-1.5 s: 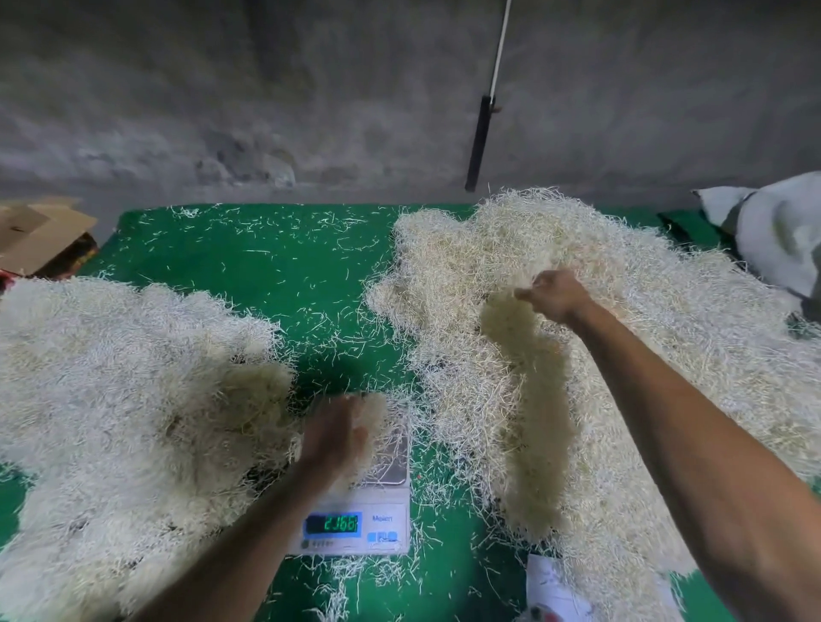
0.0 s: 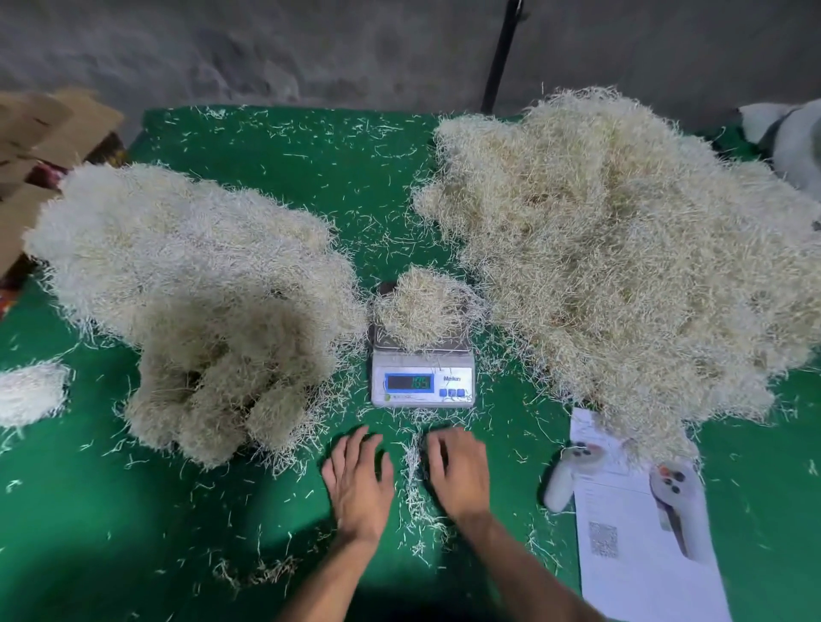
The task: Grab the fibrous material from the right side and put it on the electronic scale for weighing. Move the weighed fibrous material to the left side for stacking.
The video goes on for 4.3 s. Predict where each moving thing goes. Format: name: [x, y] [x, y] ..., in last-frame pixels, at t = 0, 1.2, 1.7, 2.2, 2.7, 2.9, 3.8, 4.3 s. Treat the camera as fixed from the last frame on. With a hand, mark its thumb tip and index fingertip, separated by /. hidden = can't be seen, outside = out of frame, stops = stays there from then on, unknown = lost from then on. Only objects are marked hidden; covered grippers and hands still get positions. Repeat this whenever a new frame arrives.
clump of pale shredded fibers: [423, 308] [422, 219] [328, 272] [192, 286] hidden hidden hidden hidden
clump of pale shredded fibers: hidden hidden hidden hidden hidden hidden [535, 212] [580, 160]
left hand: [389, 458]/[382, 437] [416, 243]/[427, 225] [314, 277]/[304, 254] [132, 234]/[131, 232] [355, 230]/[359, 229] [471, 252]/[472, 244] [545, 183]/[546, 190] [635, 171]/[622, 113]
right hand: [436, 435]/[429, 442] [419, 175]/[430, 157] [323, 298]/[325, 261] [183, 226]/[200, 191] [371, 234]/[383, 203] [473, 256]/[492, 227] [554, 182]/[541, 200] [605, 196]/[593, 182]

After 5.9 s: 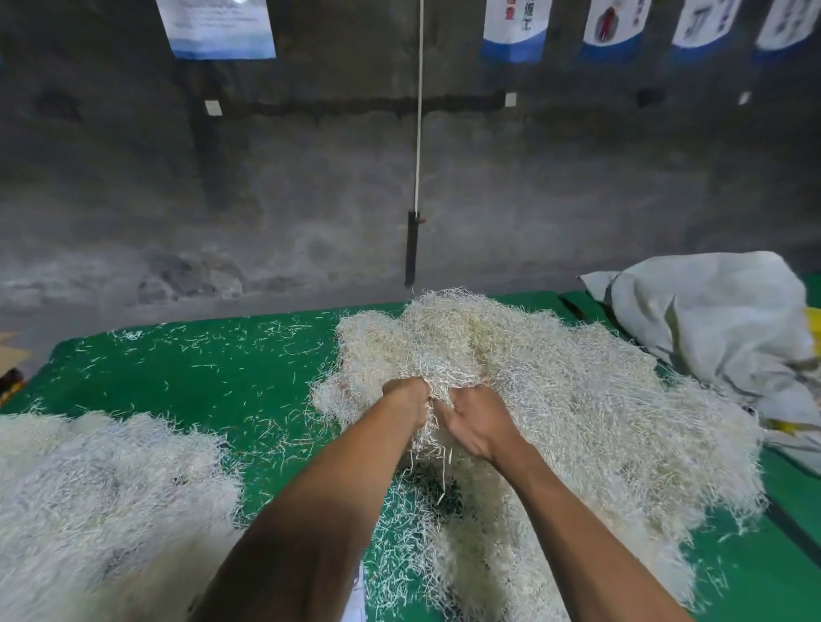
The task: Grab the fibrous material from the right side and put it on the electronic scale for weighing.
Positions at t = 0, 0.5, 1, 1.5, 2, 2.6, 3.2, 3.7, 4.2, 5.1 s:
clump of pale shredded fibers: [439, 391] [432, 397] [340, 397] [286, 438] [283, 498] [300, 543] [300, 543] [300, 543] [300, 543] [312, 534]
right hand: [435, 395]/[456, 420] [437, 412]/[438, 439] [452, 417]/[475, 410] [324, 446]/[354, 418] [329, 471]/[359, 459] [386, 540]/[387, 538] outside outside outside [327, 475]/[335, 470]

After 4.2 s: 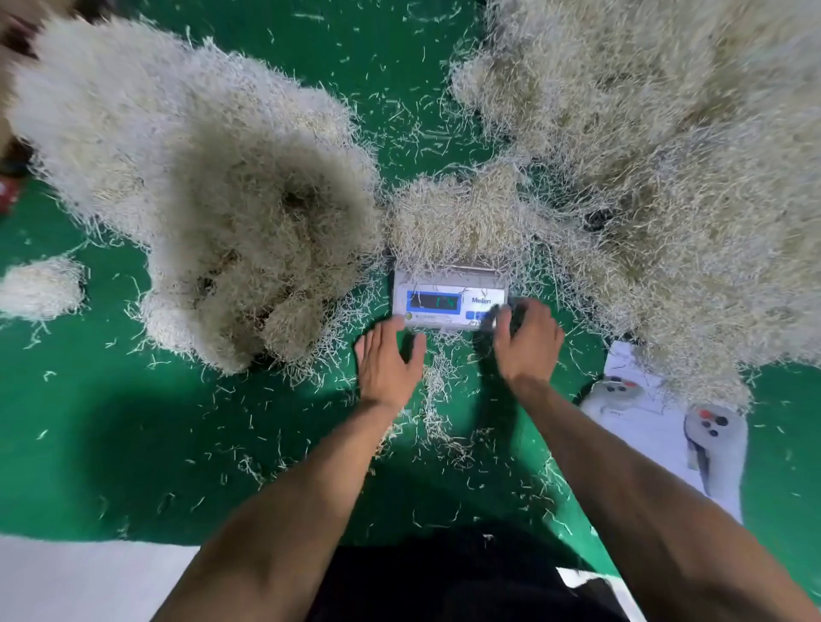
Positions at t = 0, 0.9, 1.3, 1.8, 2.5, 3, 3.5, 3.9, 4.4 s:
clump of pale shredded fibers: [459, 224] [460, 226] [456, 217] [485, 207] [484, 196] [479, 216] [480, 210] [464, 212] [464, 212]
left hand: [420, 334]/[405, 321] [481, 225]/[457, 181] [456, 216]/[442, 187] [543, 133]/[529, 178] [536, 141]/[523, 163] [528, 202]/[510, 183] [551, 215]/[490, 137] [428, 297]/[410, 273] [379, 334]/[392, 331]
right hand: [507, 305]/[517, 308] [499, 162]/[500, 163] [592, 61]/[612, 69] [589, 74]/[570, 82] [539, 110]/[559, 115] [635, 122]/[650, 110] [573, 144]/[583, 155] [510, 327]/[525, 321] [415, 367]/[433, 348]

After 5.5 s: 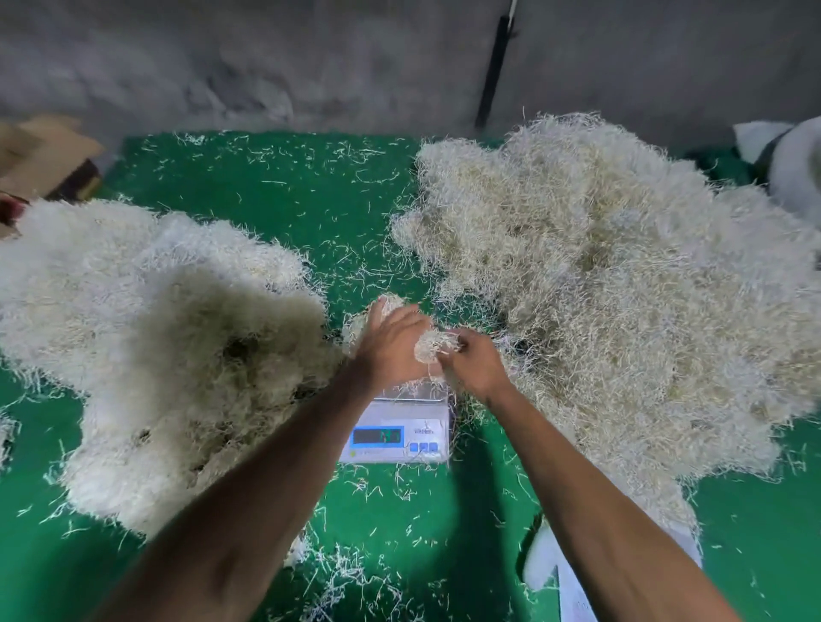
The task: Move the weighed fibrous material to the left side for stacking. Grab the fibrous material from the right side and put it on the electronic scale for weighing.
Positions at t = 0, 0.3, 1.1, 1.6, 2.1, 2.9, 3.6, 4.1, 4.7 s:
clump of pale shredded fibers: [408, 344] [405, 358] [405, 352] [388, 356] [388, 356] [388, 356] [410, 350] [410, 348] [404, 345]
left hand: [439, 365]/[424, 318] [417, 363]/[403, 360] [436, 342]/[411, 331] [394, 475]/[337, 411] [351, 549]/[324, 503] [394, 371]/[356, 328] [391, 343]/[395, 315] [417, 330]/[403, 312] [422, 334]/[397, 316]
right hand: [437, 352]/[443, 339] [499, 278]/[495, 278] [541, 253]/[548, 251] [451, 424]/[457, 426] [417, 536]/[445, 494] [430, 317]/[439, 310] [436, 349]/[426, 320] [452, 309]/[446, 312] [497, 279]/[514, 291]

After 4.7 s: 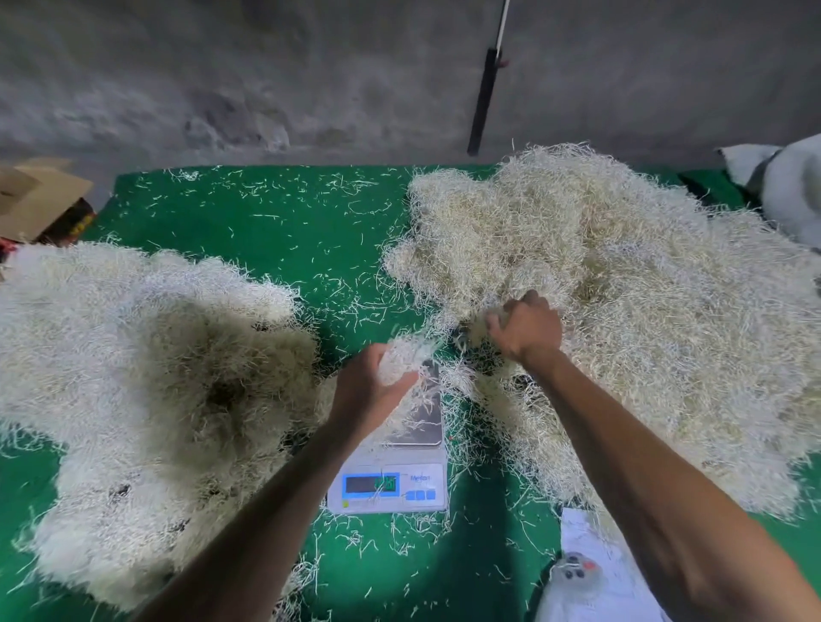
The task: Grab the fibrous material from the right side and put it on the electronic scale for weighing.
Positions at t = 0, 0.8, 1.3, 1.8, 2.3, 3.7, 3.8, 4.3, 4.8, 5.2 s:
clump of pale shredded fibers: [398, 385] [382, 404] [382, 404] [382, 404] [420, 398] [408, 398] [410, 395] [415, 390] [400, 379] [401, 387]
left hand: [415, 375]/[389, 356] [361, 575]/[315, 518] [354, 594]/[325, 542] [377, 408]/[354, 370] [432, 384]/[411, 372] [413, 378]/[403, 370] [417, 372]/[407, 357] [431, 368]/[423, 355] [383, 362]/[388, 332] [376, 361]/[385, 352]
right hand: [492, 314]/[510, 325] [433, 550]/[450, 511] [411, 582]/[430, 555] [432, 409]/[443, 372] [480, 357]/[475, 355] [445, 350]/[438, 362] [451, 346]/[442, 355] [488, 329]/[483, 338] [516, 342]/[525, 341] [435, 369]/[426, 349]

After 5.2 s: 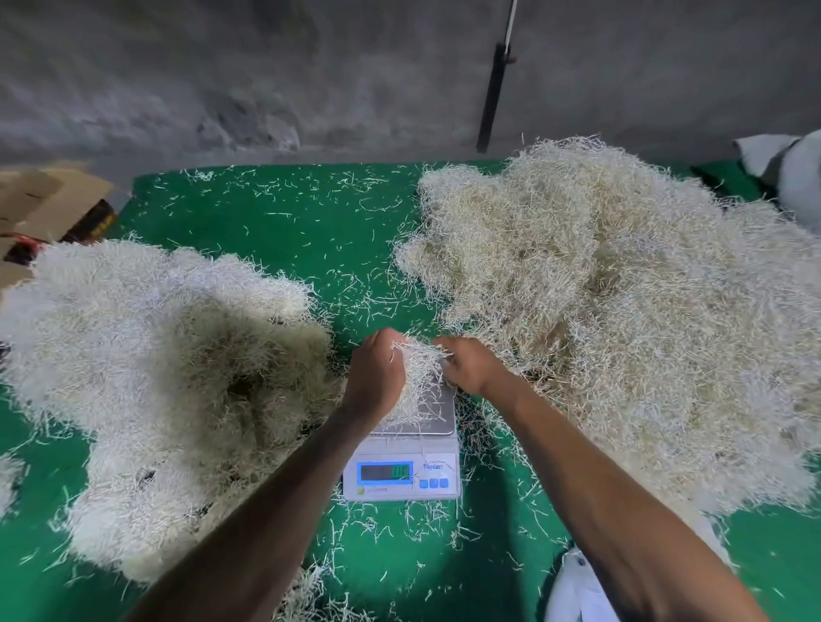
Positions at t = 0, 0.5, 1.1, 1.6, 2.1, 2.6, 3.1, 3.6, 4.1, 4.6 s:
clump of pale shredded fibers: [413, 378] [400, 379] [412, 383] [408, 378] [408, 378] [408, 378] [408, 385] [392, 380] [392, 390] [384, 390]
left hand: [389, 351]/[398, 343] [372, 347]/[376, 346] [393, 367]/[371, 359] [330, 490]/[350, 507] [350, 516]/[347, 489] [413, 399]/[365, 360] [402, 354]/[390, 345] [370, 354]/[363, 343] [365, 365]/[358, 360] [338, 393]/[330, 391]
right hand: [447, 360]/[438, 341] [531, 334]/[526, 332] [479, 374]/[478, 393] [447, 518]/[463, 472] [451, 510]/[461, 497] [437, 340]/[439, 330] [403, 301]/[404, 314] [417, 354]/[417, 348] [528, 315]/[516, 327] [472, 416]/[469, 421]

